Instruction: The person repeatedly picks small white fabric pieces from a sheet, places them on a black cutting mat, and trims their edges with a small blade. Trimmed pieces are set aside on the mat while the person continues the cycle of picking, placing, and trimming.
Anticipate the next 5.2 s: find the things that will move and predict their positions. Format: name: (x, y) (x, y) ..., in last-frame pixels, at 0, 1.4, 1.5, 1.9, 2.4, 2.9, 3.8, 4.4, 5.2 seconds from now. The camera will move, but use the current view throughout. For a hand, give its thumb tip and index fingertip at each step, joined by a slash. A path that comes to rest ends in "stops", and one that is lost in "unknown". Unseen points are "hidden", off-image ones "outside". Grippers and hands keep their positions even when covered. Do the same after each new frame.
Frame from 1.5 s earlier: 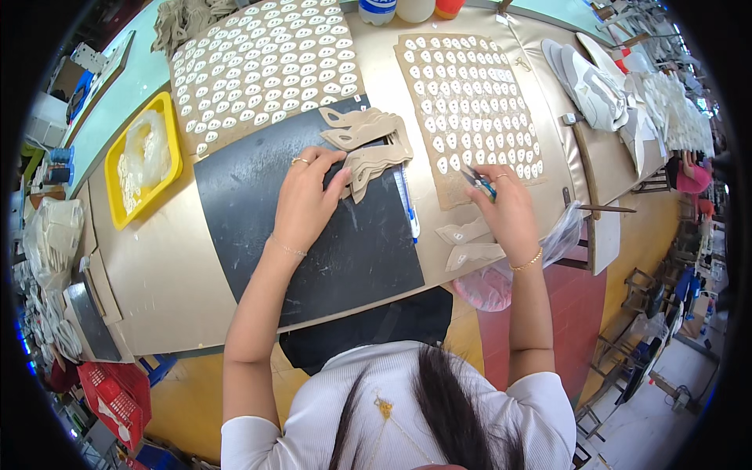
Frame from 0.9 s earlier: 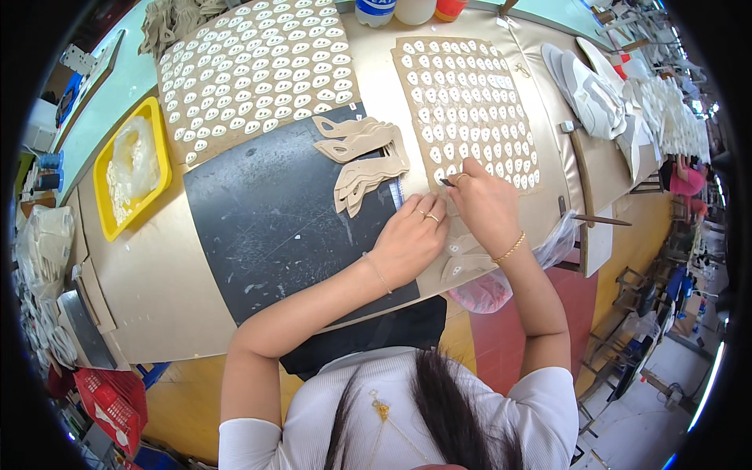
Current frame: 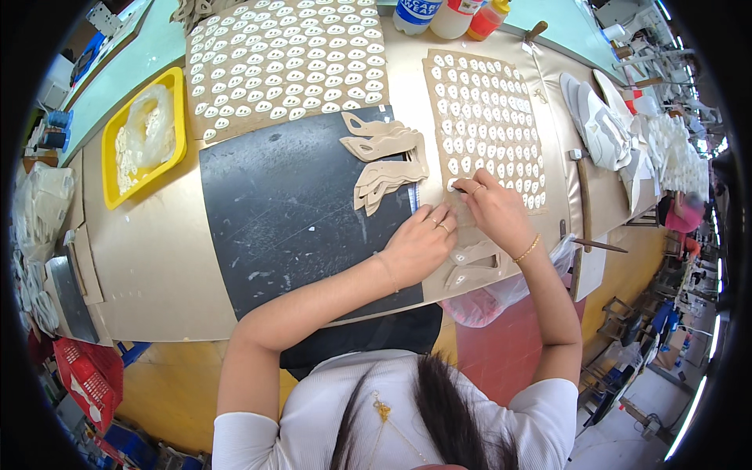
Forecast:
thread snips with blue and green handles: (459, 189) (469, 200) (441, 216) (318, 231) (348, 216) (412, 168) (343, 207) (340, 211) (337, 209)
small white eyelet piece: (451, 184) (444, 196) (406, 211) (300, 228) stops
tan U-shaped fabric piece: (415, 155) (415, 155) (415, 155) (415, 155) (415, 155) (412, 149) (341, 221) (337, 227) (334, 215)
left hand: (443, 244)/(446, 229) (443, 252)/(451, 232) (439, 283)/(448, 264) (308, 265)/(301, 250) (303, 251)/(298, 232) (291, 241)/(276, 227) (298, 264)/(294, 246) (300, 269)/(301, 241) (302, 263)/(303, 238)
right hand: (465, 196)/(459, 185) (460, 210)/(453, 192) (428, 224)/(422, 207) (317, 239)/(315, 226) (343, 226)/(347, 197) (405, 175)/(410, 160) (320, 220)/(348, 217) (323, 225)/(339, 214) (325, 225)/(341, 213)

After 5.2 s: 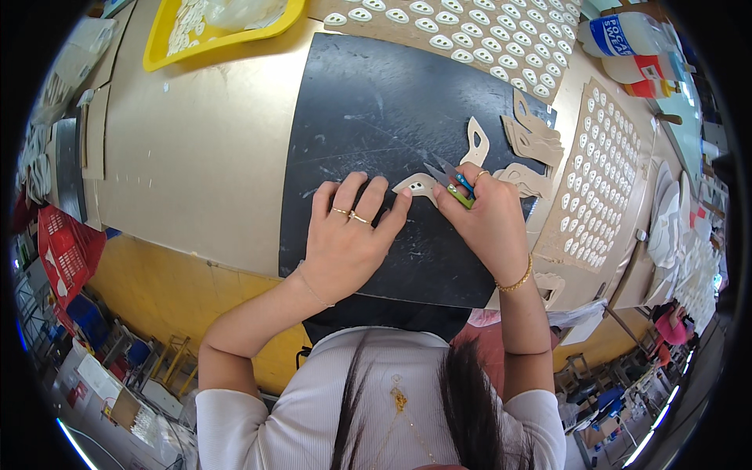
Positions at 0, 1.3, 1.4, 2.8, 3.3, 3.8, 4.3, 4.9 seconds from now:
thread snips with blue and green handles: (452, 181) (445, 179) (446, 178) (467, 193) (422, 242) (427, 238) (447, 254) (487, 164)
tan U-shaped fabric piece: (452, 188) (456, 186) (459, 184) (482, 141) (470, 158) (473, 153) (475, 154) (464, 161)
left hand: (385, 220)/(403, 194) (385, 225)/(412, 195) (383, 226)/(411, 194) (393, 220)/(408, 195) (391, 225)/(409, 195) (385, 212)/(405, 185) (382, 216)/(402, 194) (387, 198)/(412, 169)
right hand: (433, 192)/(452, 185) (433, 191)/(452, 187) (432, 190)/(450, 185) (471, 194)/(467, 175) (439, 228)/(436, 220) (437, 223)/(434, 217) (450, 227)/(442, 224) (453, 166)/(466, 137)

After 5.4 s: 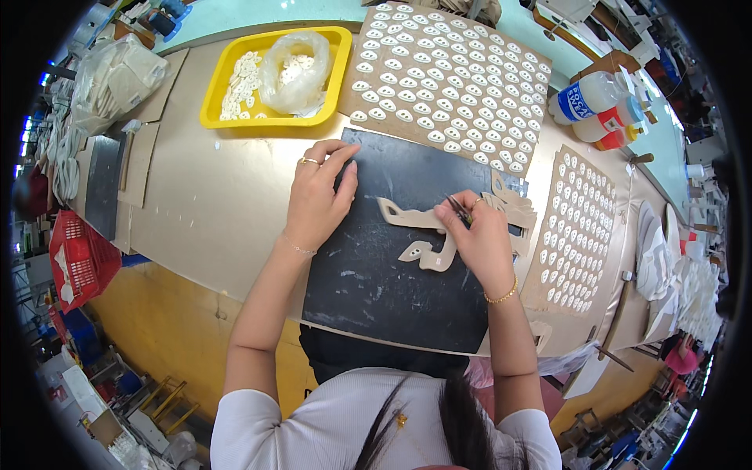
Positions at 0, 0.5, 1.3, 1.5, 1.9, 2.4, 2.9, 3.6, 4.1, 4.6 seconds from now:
thread snips with blue and green handles: (459, 211) (417, 136) (399, 125) (399, 125) (399, 123) (395, 123) (399, 112) (394, 116) (405, 116) (414, 116)
tan U-shaped fabric piece: (450, 235) (466, 225) stops
left hand: (352, 170)/(355, 150) (400, 161)/(395, 137) (405, 163)/(399, 136) (405, 163)/(399, 136) (407, 163)/(400, 136) stops
right hand: (437, 208)/(446, 209) (418, 152)/(425, 125) (412, 132)/(404, 118) (412, 133)/(403, 117) (413, 131)/(402, 114) (415, 134)/(399, 114) (411, 124)/(402, 107) (407, 121)/(406, 118) (404, 121)/(404, 113) (407, 122)/(408, 109)

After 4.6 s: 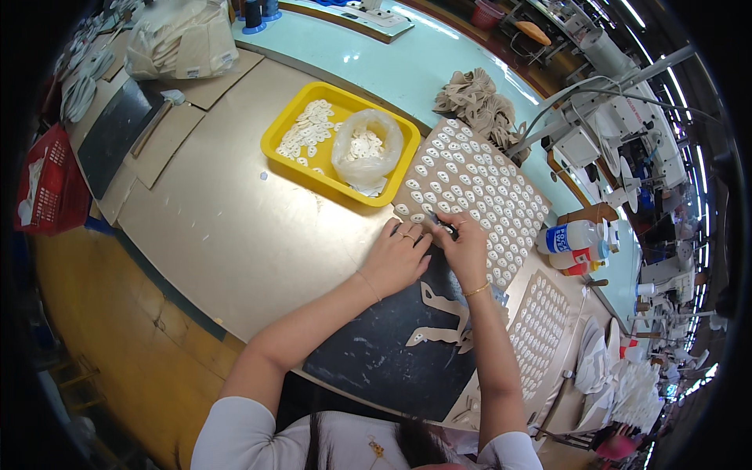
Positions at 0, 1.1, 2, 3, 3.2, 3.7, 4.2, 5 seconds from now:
thread snips with blue and green handles: (442, 223) hidden (351, 326) (427, 217) (421, 220) (439, 215) (449, 242) (467, 291)
small white eyelet piece: (417, 217) (417, 217) (417, 217) (417, 217) (415, 218) (423, 211) (417, 315) (410, 312)
left hand: (427, 259)/(427, 239) (430, 239)/(425, 226) (426, 250)/(425, 237) (428, 264)/(436, 246) (426, 264)/(435, 247) (429, 261)/(439, 245) (411, 252)/(419, 241) (399, 331)/(408, 317)
right hand: (436, 227)/(438, 216) outside (367, 328)/(345, 321) (435, 223)/(434, 221) (431, 222)/(429, 221) (443, 224)/(434, 206) (438, 317)/(436, 315) (449, 301)/(457, 289)

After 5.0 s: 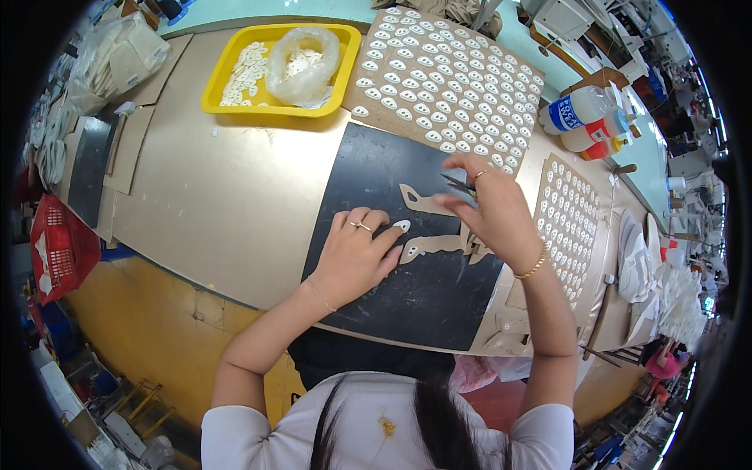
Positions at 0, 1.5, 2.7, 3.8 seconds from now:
thread snips with blue and green handles: (459, 186) (414, 218) (406, 216) (405, 211)
tan U-shaped fabric piece: (465, 226) (451, 244) stops
left hand: (395, 250)/(400, 231) (377, 261)/(387, 242) (378, 267)/(394, 238) (385, 259)/(395, 237)
right hand: (441, 202)/(447, 186) (411, 228)/(410, 218) (411, 225)/(409, 216) (417, 223)/(413, 215)

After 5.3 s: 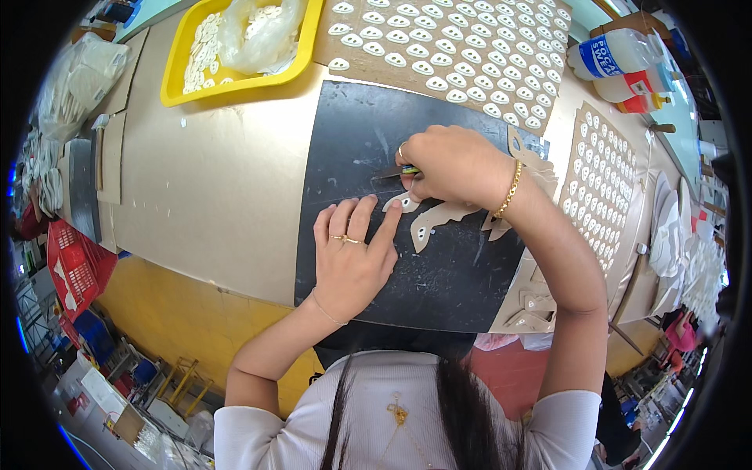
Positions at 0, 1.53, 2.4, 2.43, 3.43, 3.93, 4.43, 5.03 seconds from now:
thread snips with blue and green handles: (399, 173) hidden (489, 306) (492, 321) (560, 318) (562, 230) (564, 252) (553, 225)
small white eyelet piece: (422, 233) (422, 233) hidden hidden (517, 312) stops
small white eyelet piece: (403, 203) (410, 201) (431, 262) (436, 264) (513, 285) (528, 304) stops
tan U-shaped fabric piece: (463, 208) (455, 153) (444, 286) (443, 290) (545, 308) (534, 314) stops
left hand: (381, 241)/(395, 205) (376, 232)/(397, 199) (356, 191)/(357, 154) (356, 190)/(358, 153) (344, 184)/(350, 152) (403, 186)/(414, 168) (496, 284)/(521, 275) (508, 290)/(521, 272)
right hand: (416, 184)/(414, 176) (436, 217)/(426, 204) (455, 305)/(467, 283) (457, 324)/(469, 303) (555, 312)/(554, 310) (550, 224)/(570, 209) (559, 252)/(567, 245) (556, 238)/(559, 238)

